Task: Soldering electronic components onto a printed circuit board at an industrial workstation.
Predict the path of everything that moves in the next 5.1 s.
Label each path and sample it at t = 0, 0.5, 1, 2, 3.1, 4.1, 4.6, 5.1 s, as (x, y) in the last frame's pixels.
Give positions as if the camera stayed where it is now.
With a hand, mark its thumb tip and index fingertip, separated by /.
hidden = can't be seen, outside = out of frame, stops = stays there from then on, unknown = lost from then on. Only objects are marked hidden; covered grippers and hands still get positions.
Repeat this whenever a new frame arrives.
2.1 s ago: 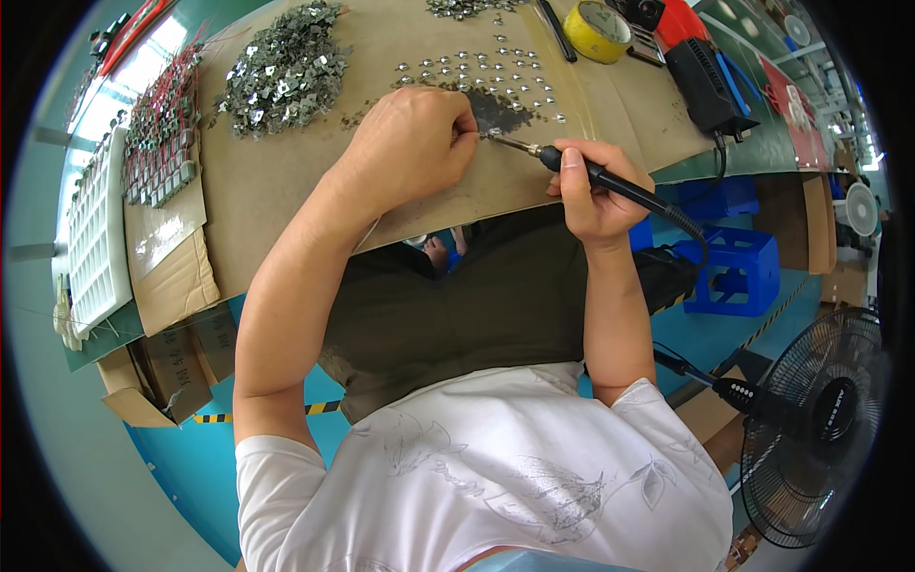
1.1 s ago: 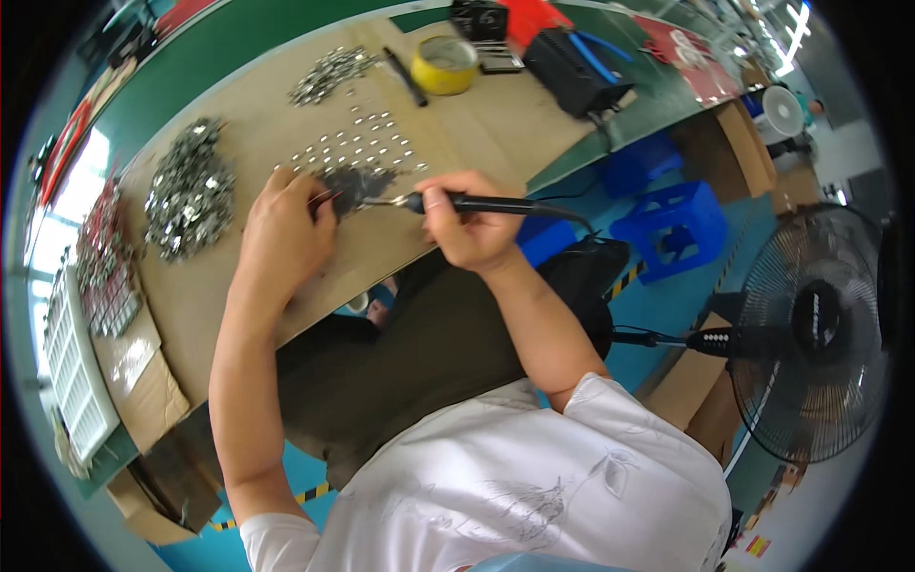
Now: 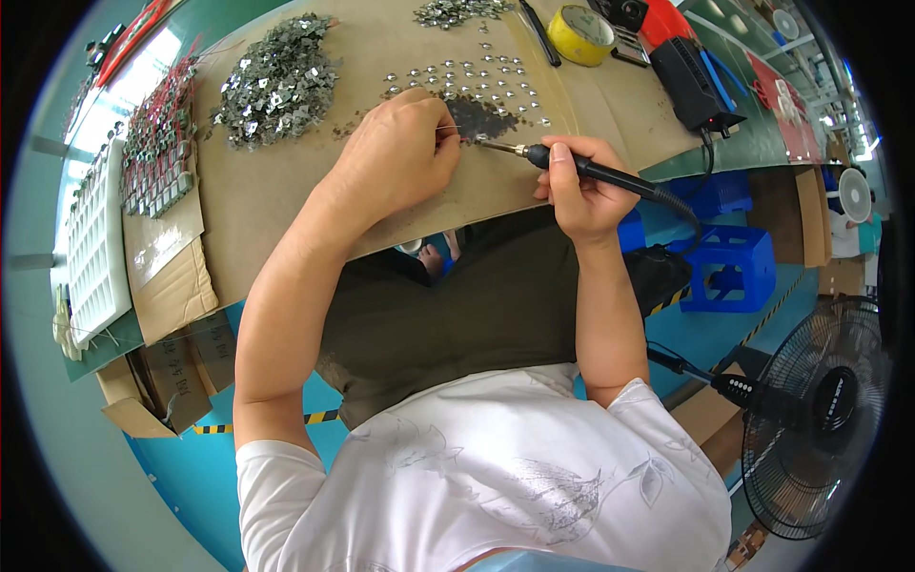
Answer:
black soldering iron: (569, 163) (570, 162) (569, 163) (371, 46) (498, 62) (544, 112) (514, 124) (462, 118)
left hand: (449, 137)/(438, 130) (455, 139)/(443, 134) (454, 138)/(447, 138) (465, 145)/(457, 140) (458, 147)/(453, 141) (364, 166)/(350, 179) (91, 163)/(88, 177) (137, 192)/(135, 200)
right hand: (555, 145)/(550, 142) (556, 144)/(548, 142) (552, 146)/(549, 142) (347, 55)/(320, 32) (466, 75)/(450, 40) (487, 101)/(496, 69) (470, 114)/(474, 86) (440, 132)/(419, 103)

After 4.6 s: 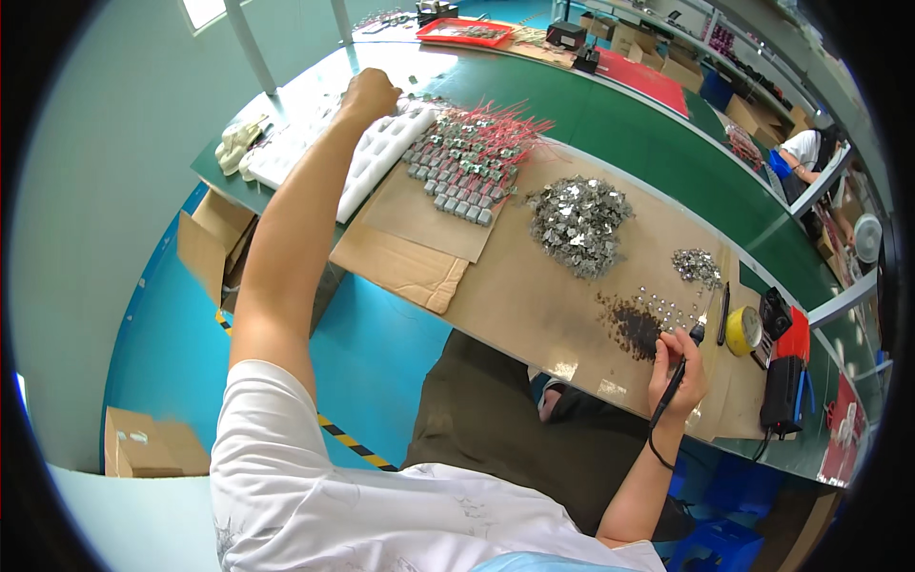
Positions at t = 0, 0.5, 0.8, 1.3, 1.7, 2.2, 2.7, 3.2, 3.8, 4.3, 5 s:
black soldering iron: (681, 366) (659, 343) (646, 329) (643, 324) (669, 353) (663, 356) (664, 357) (692, 385) (679, 401) stops
thin solder wire: hidden hidden hidden hidden hidden hidden (644, 287) (640, 305) (636, 335) stops
left hand: (403, 93)/(388, 96) (404, 153)/(395, 155) (405, 139)/(404, 138) (451, 121)/(435, 113) (515, 271)/(528, 253) (586, 327)/(590, 305) (650, 276)/(639, 281) (640, 299)/(631, 299) (628, 328)/(623, 325) stops
right hand: (663, 343)/(679, 330) (642, 341)/(650, 318) (627, 342)/(640, 321) (626, 336)/(640, 315) (655, 339)/(668, 321) (648, 346)/(659, 328) (648, 347)/(658, 328) (678, 372)/(698, 351) (675, 383)/(673, 379) stops

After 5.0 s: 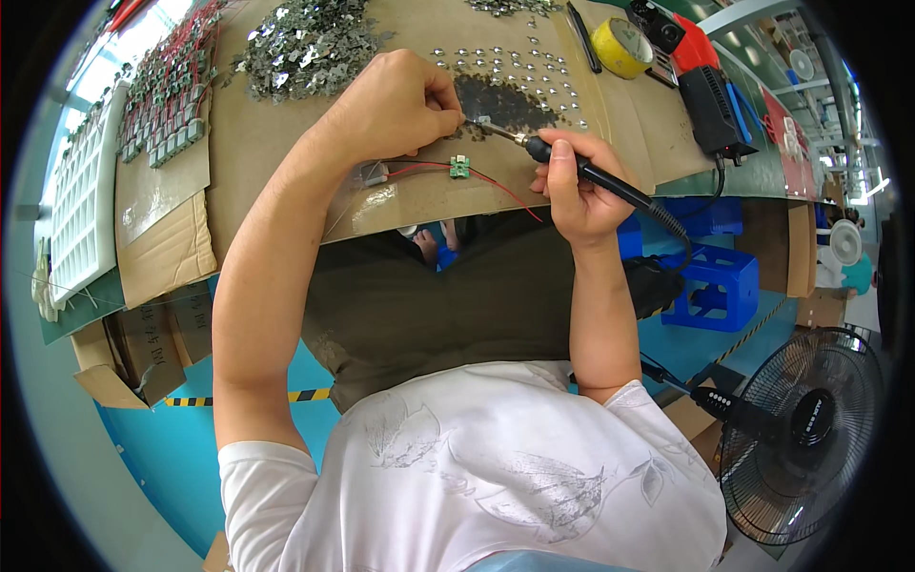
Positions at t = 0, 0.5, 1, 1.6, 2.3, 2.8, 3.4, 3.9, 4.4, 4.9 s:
black soldering iron: (572, 163) (575, 165) (528, 177) (517, 159) (557, 161) (569, 171) (567, 168) (565, 167) (586, 160) (480, 57)
small motor with red wires and green circuit board: (457, 167) (457, 167) (457, 167) (457, 138) (449, 129) (460, 131) stops
left hand: (455, 117)/(447, 117) (458, 115)/(453, 114) (426, 57)/(435, 59) (447, 149)/(460, 134) (453, 121)/(445, 113) (454, 120)/(444, 112) (456, 120)/(447, 118) (456, 121)/(446, 113) (456, 120)/(447, 111) (451, 128)/(443, 120)
right hand: (551, 144)/(546, 139) (557, 145)/(550, 137) (497, 167)/(498, 141) (482, 157)/(487, 119) (520, 154)/(534, 111) (547, 150)/(546, 145) (546, 148)/(545, 143) (546, 148)/(544, 142) (563, 141)/(560, 128) (455, 62)/(438, 38)

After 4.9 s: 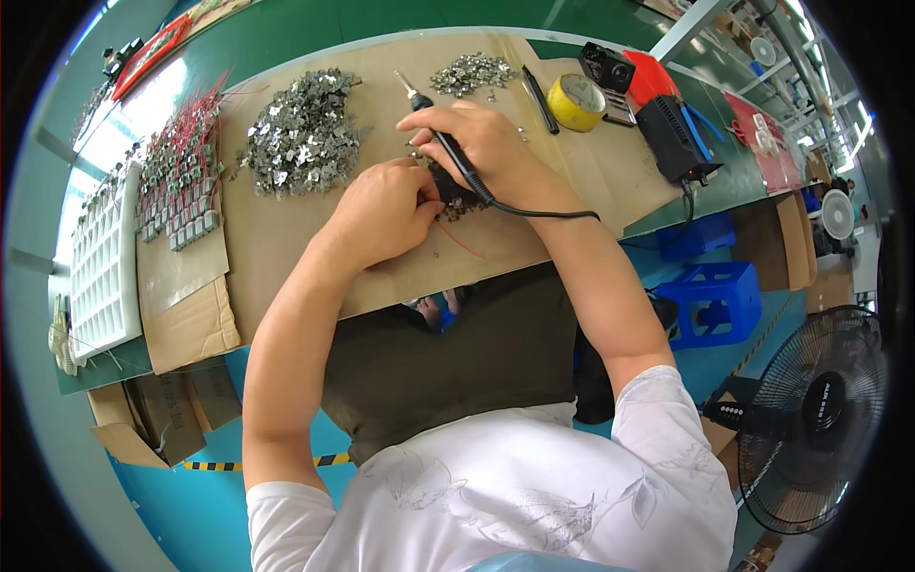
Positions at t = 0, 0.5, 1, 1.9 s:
black soldering iron: (446, 140) (484, 168) (513, 179) (514, 188)
right hand: (426, 148)/(408, 129) (467, 174)/(448, 153) (490, 177)/(480, 154) (493, 190)/(475, 167)

